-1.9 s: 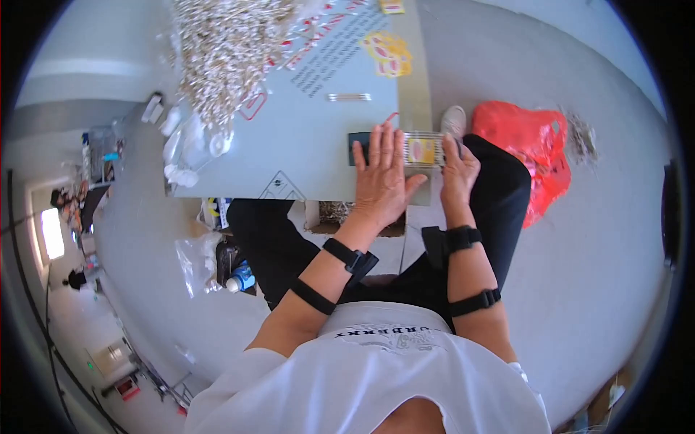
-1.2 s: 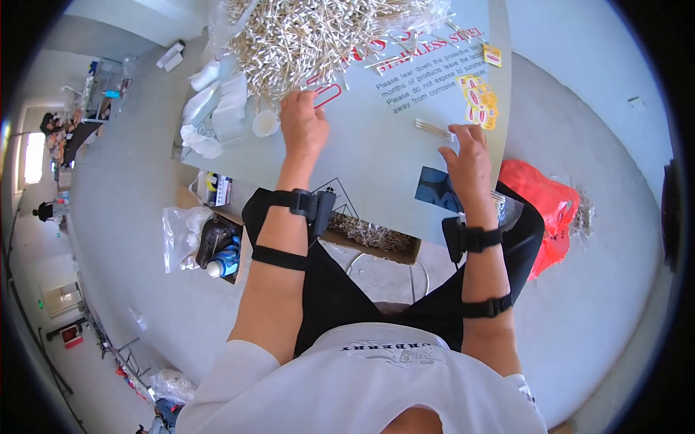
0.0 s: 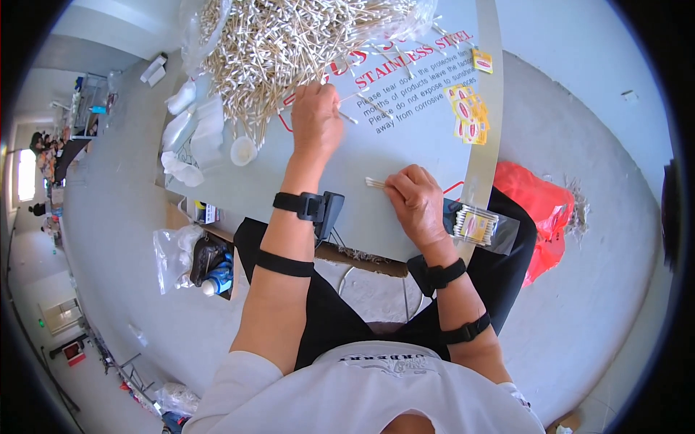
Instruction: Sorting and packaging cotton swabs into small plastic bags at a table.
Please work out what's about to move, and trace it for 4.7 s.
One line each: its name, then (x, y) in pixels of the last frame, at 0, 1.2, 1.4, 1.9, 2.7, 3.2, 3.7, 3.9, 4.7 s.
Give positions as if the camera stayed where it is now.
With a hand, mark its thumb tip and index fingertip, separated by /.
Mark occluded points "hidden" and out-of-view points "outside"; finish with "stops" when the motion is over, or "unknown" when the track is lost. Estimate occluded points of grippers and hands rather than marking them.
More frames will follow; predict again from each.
small bunch of wooden cotton swabs: hidden hidden hidden (370, 88) (372, 121) (374, 126) (383, 151) stops
left hand: (332, 104)/(335, 102) (325, 106)/(318, 85) (326, 105)/(319, 84) (329, 84)/(329, 73) (350, 92)/(349, 89) (353, 104)/(358, 103) (352, 121)/(354, 112) (338, 105)/(337, 87) (353, 110)/(361, 92)
right hand: (391, 189)/(394, 186) (357, 78)/(366, 67) (347, 71)/(353, 61) (381, 96)/(384, 95) (389, 125)/(386, 118) (392, 134)/(392, 123) (395, 127)/(403, 119) (401, 82)/(413, 71) (416, 108)/(418, 106)

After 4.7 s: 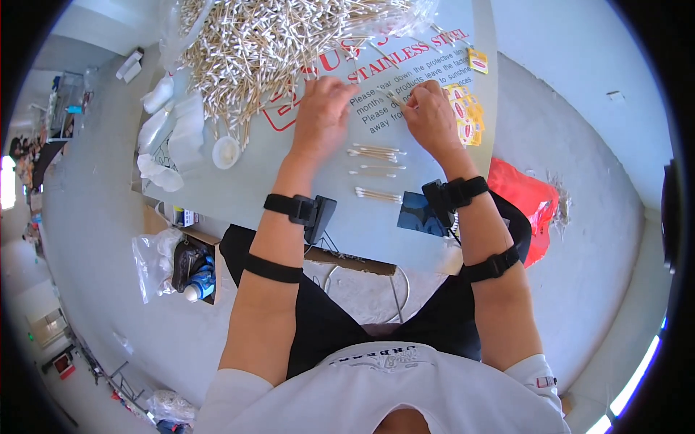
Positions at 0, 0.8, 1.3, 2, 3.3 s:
bunch of wooden cotton swabs: (379, 195) (389, 192) (393, 195) (403, 184) (415, 209)
small bunch of wooden cotton swabs: (377, 152) (392, 172) hidden hidden hidden
left hand: (344, 108)/(352, 89) (393, 201)/(387, 154) unknown
right hand: (409, 107)/(411, 105) (426, 169)/(425, 162) (422, 172)/(418, 150) (430, 170)/(425, 152) (425, 196)/(428, 192)

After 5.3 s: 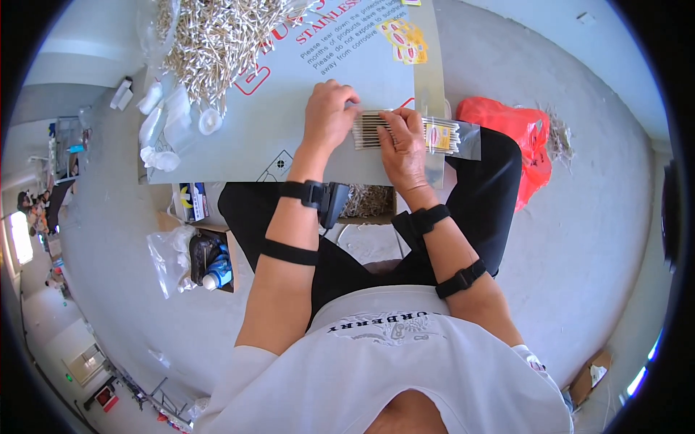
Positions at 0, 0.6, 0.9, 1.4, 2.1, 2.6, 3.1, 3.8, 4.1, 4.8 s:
bunch of wooden cotton swabs: (371, 129) (370, 131) (372, 131) (370, 133) (376, 130) (376, 129) (378, 129) (380, 130) (382, 130) (387, 130)
left hand: (352, 104)/(352, 96) (333, 144)/(327, 144) (291, 101)/(290, 99) (274, 49)/(265, 54) (351, 108)/(357, 98) (353, 103)/(347, 85) (359, 112)/(363, 109) (361, 113)/(367, 103) (359, 105)/(355, 86) (393, 155)/(376, 109)
right hand: (383, 129)/(384, 115) (384, 125)/(387, 110) (384, 127)/(386, 113) (381, 129)/(382, 117) (398, 117)/(399, 101) (400, 105)/(401, 90) (400, 107)/(399, 96) (405, 102)/(400, 91) (404, 107)/(400, 95) (397, 148)/(392, 117)

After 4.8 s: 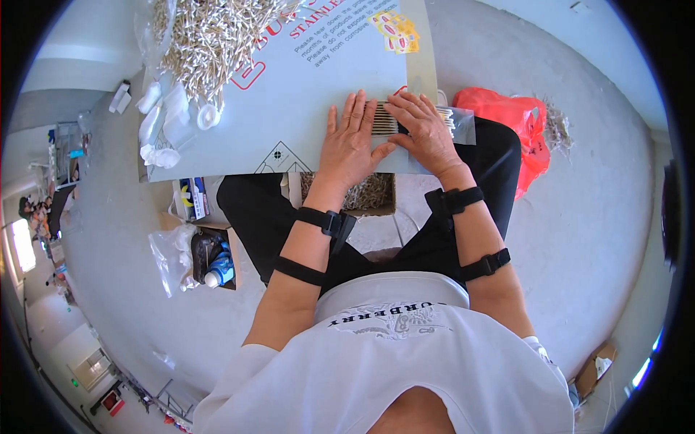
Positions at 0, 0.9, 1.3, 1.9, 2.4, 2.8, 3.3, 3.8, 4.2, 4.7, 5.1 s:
small clear swab bag with yellow label: (448, 123) (435, 121) stops
bunch of wooden cotton swabs: (383, 119) (409, 119) (408, 118) (416, 120) hidden hidden hidden hidden hidden hidden hidden
left hand: (390, 144)/(372, 99) (410, 143)/(397, 100) (412, 133)/(398, 95) (405, 101)/(393, 78) (406, 102)/(395, 80) (420, 106)/(409, 82) (412, 106)/(401, 82) (407, 105)/(398, 82) stops

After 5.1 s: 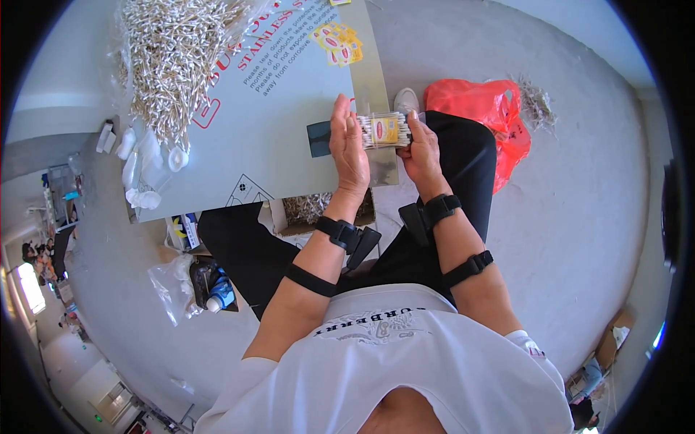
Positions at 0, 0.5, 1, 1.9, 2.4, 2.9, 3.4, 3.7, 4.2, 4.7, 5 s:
left hand: (351, 120)/(345, 98) (344, 120)/(337, 98) (350, 121)/(346, 98) (346, 118)/(340, 96) (328, 120)/(309, 104) (218, 98)/(195, 96) (244, 101)/(235, 103) (245, 133)/(232, 129) (236, 106)/(230, 102) (231, 109)/(225, 102) (241, 97)/(238, 96)
right hand: (412, 112)/(401, 121) (409, 110)/(398, 125) (406, 110)/(399, 126) (411, 109)/(400, 116) (437, 107)/(438, 106) (311, 143)/(311, 140) (309, 135)/(310, 133) (307, 131)/(309, 129) (293, 112)/(292, 99) (299, 117)/(294, 108) (300, 117)/(295, 108)

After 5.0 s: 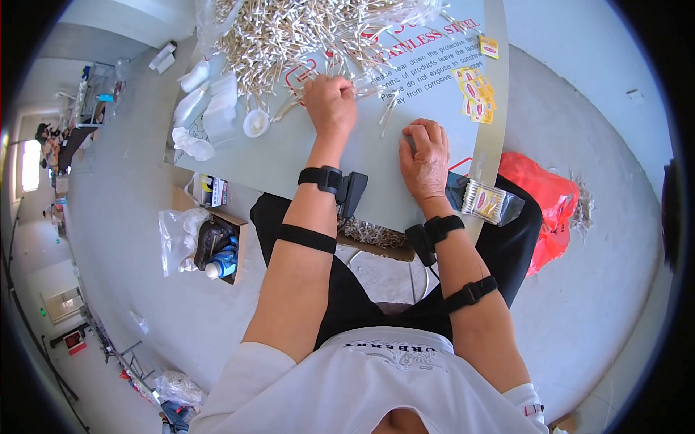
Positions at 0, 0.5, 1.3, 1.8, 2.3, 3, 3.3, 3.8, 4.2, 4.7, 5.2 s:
single wooden cotton swab: (359, 92) (347, 148) hidden hidden hidden hidden hidden hidden hidden hidden hidden
small bunch of wooden cotton swabs: hidden hidden (387, 120) (387, 120) (387, 120) (398, 141) (393, 143) (395, 143) (401, 142) (401, 142) (398, 162)
single wooden cotton swab: hidden hidden hidden hidden hidden hidden (365, 91) (356, 151) hidden hidden hidden
left hand: (350, 90)/(349, 88) (342, 151)/(339, 153) (374, 114)/(368, 106) (356, 111)/(355, 100) (372, 104)/(368, 105) (373, 122)/(369, 114) (358, 106)/(355, 103) (346, 154)/(345, 152) (358, 125)/(367, 117) (389, 123)/(386, 117) (387, 153)/(386, 143)
right hand: (408, 144)/(408, 133) (406, 143)/(409, 134) (394, 149)/(399, 131) (401, 144)/(407, 128) (405, 145)/(409, 134) (414, 140)/(416, 124) (413, 143)/(415, 127) (415, 140)/(416, 127) (426, 143)/(423, 124) (422, 145)/(422, 119) (414, 147)/(412, 147)

